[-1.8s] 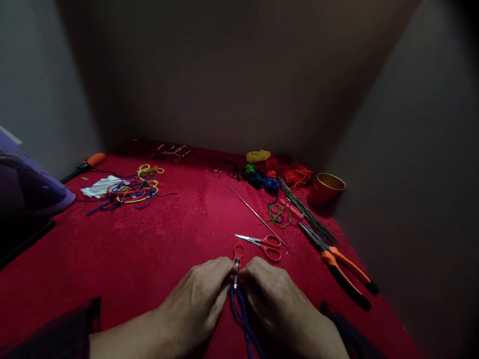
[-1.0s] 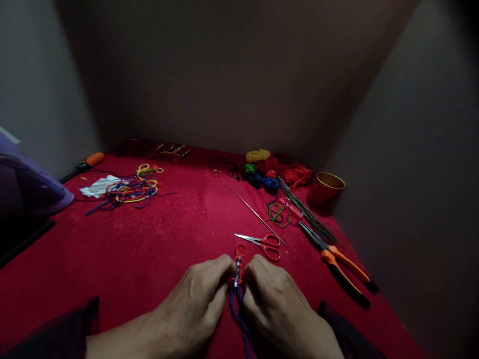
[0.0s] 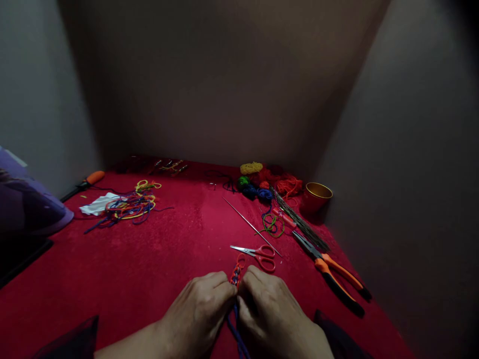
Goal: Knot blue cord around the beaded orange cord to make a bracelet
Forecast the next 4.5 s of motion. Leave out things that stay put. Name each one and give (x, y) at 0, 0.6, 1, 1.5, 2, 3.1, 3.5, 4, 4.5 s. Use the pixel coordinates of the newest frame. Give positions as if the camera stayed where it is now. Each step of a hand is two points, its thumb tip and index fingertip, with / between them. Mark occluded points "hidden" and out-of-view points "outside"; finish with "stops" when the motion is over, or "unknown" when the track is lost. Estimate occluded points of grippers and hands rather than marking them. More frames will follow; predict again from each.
beaded orange and blue cord bracelet: (235, 282) (235, 286) (233, 281) (232, 286) (233, 291) stops
left hand: (227, 298)/(235, 308) (219, 297)/(235, 310) (228, 295)/(232, 312) (220, 295)/(225, 313) (215, 300)/(222, 313) (217, 289)/(227, 299) (225, 303)/(233, 314) (221, 299)/(230, 314) (220, 298)/(227, 311)
right hand: (249, 296)/(242, 301) (251, 302)/(247, 304) (246, 300)/(237, 304) (255, 307)/(237, 304) (247, 305)/(237, 304) (256, 284)/(247, 288) (249, 301)/(238, 304) (248, 298)/(241, 305) (247, 303)/(242, 305)

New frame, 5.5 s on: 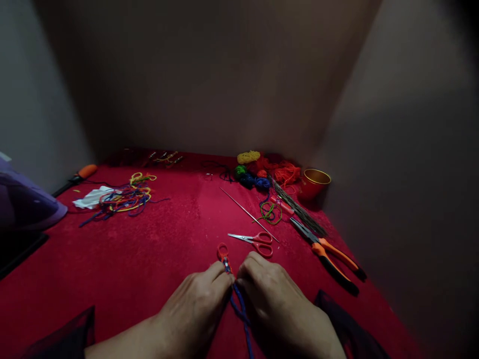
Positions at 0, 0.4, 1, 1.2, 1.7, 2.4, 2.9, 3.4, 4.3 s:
beaded orange and blue cord bracelet: (231, 276) (232, 277) (233, 277) (234, 279) (230, 275) (225, 275) (223, 255) (227, 272) (228, 263)
right hand: (248, 281)/(244, 289) (248, 282)/(246, 290) (256, 283)/(250, 290) (260, 288)/(250, 291) (243, 279)/(234, 279) (240, 283)/(236, 286) (235, 286)/(216, 271) (249, 289)/(234, 287) (240, 272)/(229, 280)

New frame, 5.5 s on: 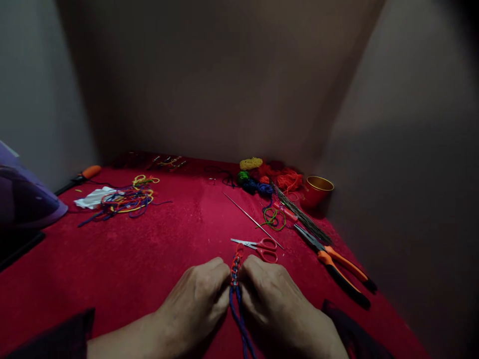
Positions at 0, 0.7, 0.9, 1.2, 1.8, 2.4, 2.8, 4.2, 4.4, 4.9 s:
beaded orange and blue cord bracelet: (234, 279) (235, 278) (234, 275) (235, 275) (235, 277) (236, 279) (228, 274) (230, 282) (231, 284) (222, 285)
left hand: (224, 283)/(226, 297) (224, 289)/(230, 296) (224, 288)/(230, 296) (226, 285)/(226, 300) (224, 284)/(225, 301) (229, 278)/(237, 289) (219, 264)/(225, 277) (218, 262)/(231, 264) (222, 279)/(239, 276) (209, 250)/(215, 258)
right hand: (248, 283)/(245, 289) (244, 283)/(249, 289) (246, 282)/(250, 289) (250, 282)/(254, 289) (250, 282)/(254, 289) (249, 276)/(242, 281) (237, 294)/(231, 290) (242, 306)/(248, 305) (245, 300)/(247, 305) (228, 317)/(232, 324)

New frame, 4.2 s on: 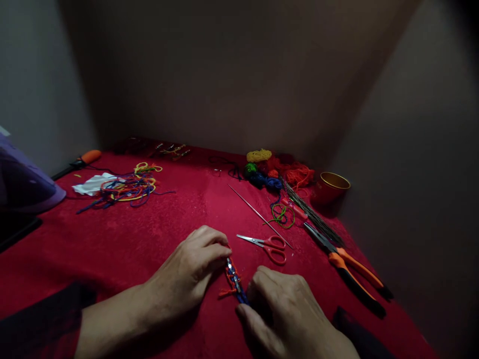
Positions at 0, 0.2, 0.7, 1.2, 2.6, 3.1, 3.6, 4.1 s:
beaded orange and blue cord bracelet: (236, 281) (237, 284) (227, 285) (226, 284) (225, 284) (227, 289) (226, 285) (229, 289)
left hand: (223, 260)/(237, 263) (227, 278)/(245, 275) (214, 246)/(220, 255) (217, 263)/(225, 277) (211, 241)/(214, 245) (215, 263)/(216, 267) (210, 253)/(212, 268) (219, 271)/(224, 287)
right hand: (247, 306)/(254, 306) (251, 301)/(254, 307) (234, 319)/(237, 326) (237, 320)/(233, 303) (237, 309)/(247, 310) (246, 301)/(247, 312) (237, 316)/(241, 319) (253, 296)/(244, 304)

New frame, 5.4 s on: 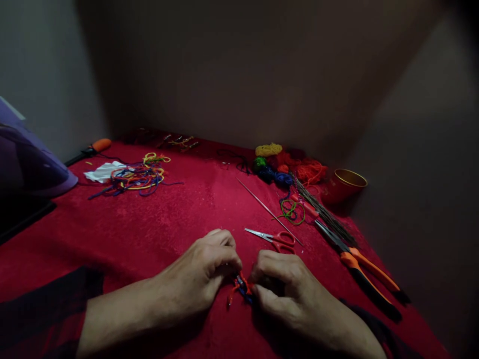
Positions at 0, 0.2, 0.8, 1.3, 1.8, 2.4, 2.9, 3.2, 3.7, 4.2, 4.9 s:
left hand: (231, 265)/(236, 285) (236, 270)/(245, 289) (237, 274)/(241, 287) stops
right hand: (260, 286)/(263, 296) (260, 286)/(262, 296) (260, 275)/(261, 282) (253, 275)/(254, 281) (254, 276)/(257, 284) (256, 280)/(255, 289) (255, 279)/(252, 288) (257, 280)/(254, 289) stops

